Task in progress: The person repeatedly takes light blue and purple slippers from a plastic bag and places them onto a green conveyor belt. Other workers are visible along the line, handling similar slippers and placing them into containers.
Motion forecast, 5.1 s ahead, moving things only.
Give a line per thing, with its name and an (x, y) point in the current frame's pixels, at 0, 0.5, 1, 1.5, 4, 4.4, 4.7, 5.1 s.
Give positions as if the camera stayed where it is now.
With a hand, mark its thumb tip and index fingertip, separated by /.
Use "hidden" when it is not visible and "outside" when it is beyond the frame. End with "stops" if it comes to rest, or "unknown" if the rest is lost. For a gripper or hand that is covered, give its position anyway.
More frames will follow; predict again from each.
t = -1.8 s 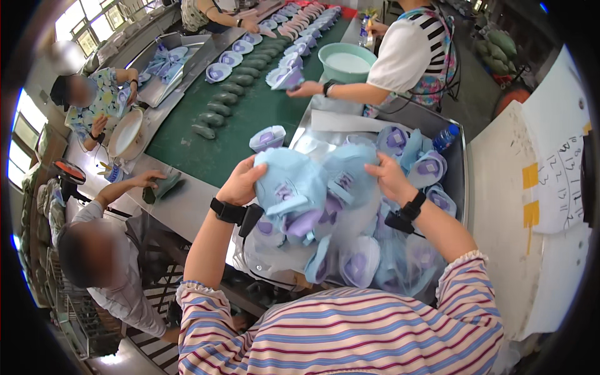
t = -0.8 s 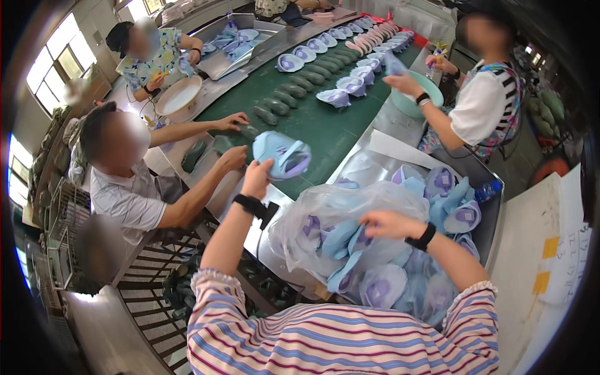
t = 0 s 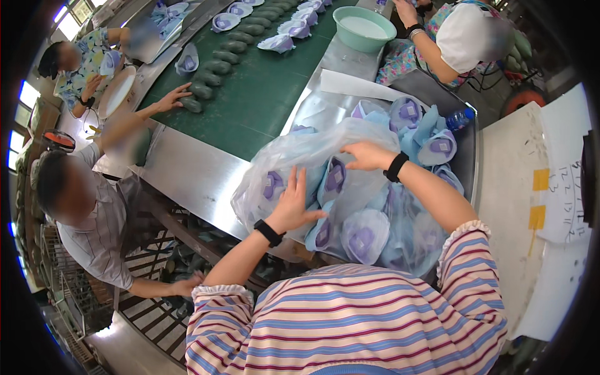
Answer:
light blue and purple slipper: (316, 186) (312, 182) (300, 171) (265, 173) (286, 148) (210, 101) (207, 132) (157, 76)
light blue and purple slipper: (320, 230) (320, 230) (319, 213) (352, 171) (387, 117) (407, 124) (395, 156) (395, 156)
open translucent plastic bag: (305, 173) (316, 168) (307, 171) stops
left hand: (319, 212)/(304, 170) (309, 200)/(300, 187) (299, 187)/(282, 174) (258, 175)/(235, 162) (261, 160)/(270, 146) (196, 126)/(196, 121) (197, 130)/(196, 128) (264, 99)/(267, 97)
right hand: (352, 170)/(341, 150) (334, 191)/(332, 166) (325, 199)/(321, 196) (370, 147)/(366, 146) (406, 123)/(395, 117) (420, 130)/(420, 127) (414, 138)/(419, 124) (341, 164)/(336, 156)

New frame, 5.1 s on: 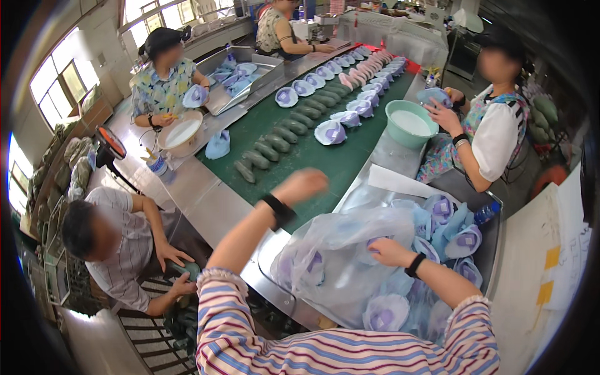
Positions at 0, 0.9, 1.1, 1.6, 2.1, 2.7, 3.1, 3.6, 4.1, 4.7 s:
light blue and purple slipper: (375, 247) (358, 272) (373, 246) (362, 240) (278, 178) (216, 147) hidden hidden hidden hidden
light blue and purple slipper: (310, 265) (310, 265) (310, 265) (310, 265) (310, 265) (310, 265) hidden hidden hidden (329, 260)
open translucent plastic bag: (337, 253) (342, 255) (346, 260) (345, 262) (345, 262) (345, 262) (345, 262) hidden hidden (366, 258)
left hand: (320, 188)/(323, 186) (333, 257)/(343, 246) (341, 246)/(346, 228) (347, 235)/(342, 222) (266, 181)/(266, 178) (307, 229)/(315, 223) (321, 283)/(330, 255) (428, 321)/(448, 302) (406, 295)/(423, 275) (323, 278)/(302, 251)
right hand: (375, 254)/(372, 246) (367, 269)/(364, 259) (376, 242)/(373, 239) (386, 231)/(366, 239) (376, 272)/(372, 266) (350, 282)/(345, 273) (346, 262)/(346, 251) (396, 260)/(401, 251) (417, 283)/(421, 271) (371, 279)/(370, 257)

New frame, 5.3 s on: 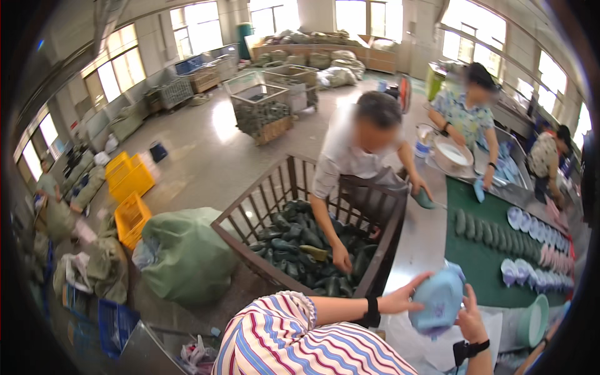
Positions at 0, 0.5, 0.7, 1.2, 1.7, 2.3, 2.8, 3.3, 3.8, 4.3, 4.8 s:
light blue and purple slipper: (438, 298) (382, 307) (356, 301) (320, 273) (327, 276) (327, 293) (320, 297) (323, 290) (358, 260) (428, 266) (464, 297)
light blue and purple slipper: hidden hidden hidden (356, 307) (365, 306) (361, 318) (362, 319) (361, 310) (368, 306) (450, 309) (433, 347)
left hand: (420, 307)/(428, 271) (361, 324)/(369, 290) (336, 310)/(346, 292) (311, 289)/(315, 279) (318, 293)/(324, 283) (323, 315)/(326, 293) (315, 314)/(316, 291) (315, 313)/(320, 298) (346, 279)/(348, 265) (404, 267)/(414, 253) (437, 292)/(451, 284)
right hand: (456, 315)/(465, 288) (404, 304)/(404, 290) (379, 301)/(380, 285) (357, 310)/(359, 302) (367, 309)/(369, 301) (366, 318)/(368, 313) (366, 325)/(368, 318) (369, 299)/(367, 297) (390, 305)/(394, 295) (472, 315)/(472, 310) (461, 333)/(466, 327)

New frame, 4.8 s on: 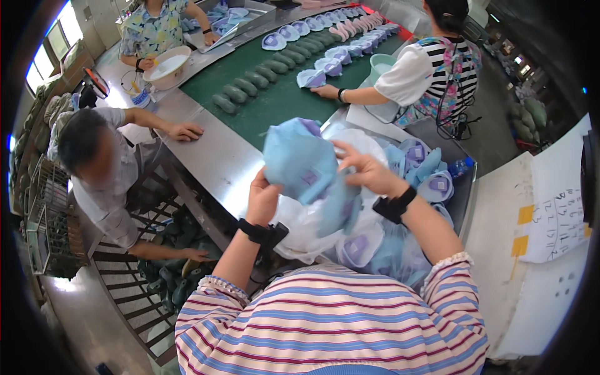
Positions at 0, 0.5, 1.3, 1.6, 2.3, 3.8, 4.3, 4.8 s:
light blue and purple slipper: (298, 159) (274, 132) (275, 138) (286, 131) stops
light blue and purple slipper: (339, 204) (340, 189) (312, 116) (334, 122) stops
open translucent plastic bag: (328, 206) (328, 206) (328, 206) (328, 206) (334, 159) (473, 348) outside (434, 368)
left hand: (272, 186)/(272, 165) (251, 153)/(246, 145) (268, 148)/(255, 135) (306, 188)/(308, 161) (323, 224)/(322, 175) (443, 319)/(468, 286) outside outside/(422, 371)
right hand: (342, 182)/(339, 172) (361, 188)/(359, 183) (319, 120)/(323, 120) (345, 166)/(336, 141) (361, 207)/(352, 195) (440, 351)/(476, 347) outside (396, 374)/(408, 372)

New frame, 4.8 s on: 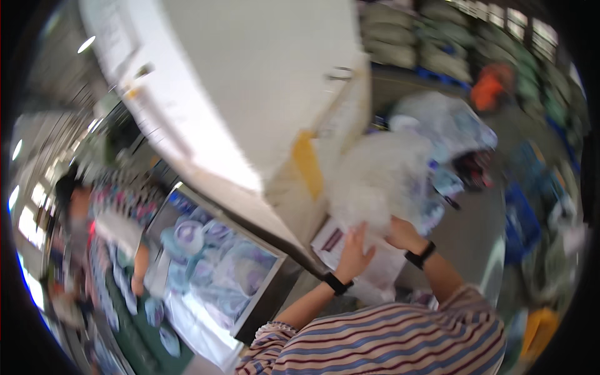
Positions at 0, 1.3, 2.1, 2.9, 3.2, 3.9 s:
knotted plastic bag of slippers: (234, 281) (234, 281) (234, 281) (236, 285) (235, 288) (186, 334)
left hand: (375, 249)/(367, 224) (267, 359)/(267, 341) (232, 323)/(215, 311) (241, 328)/(230, 320) (222, 323)/(206, 317) (208, 362)/(190, 364)

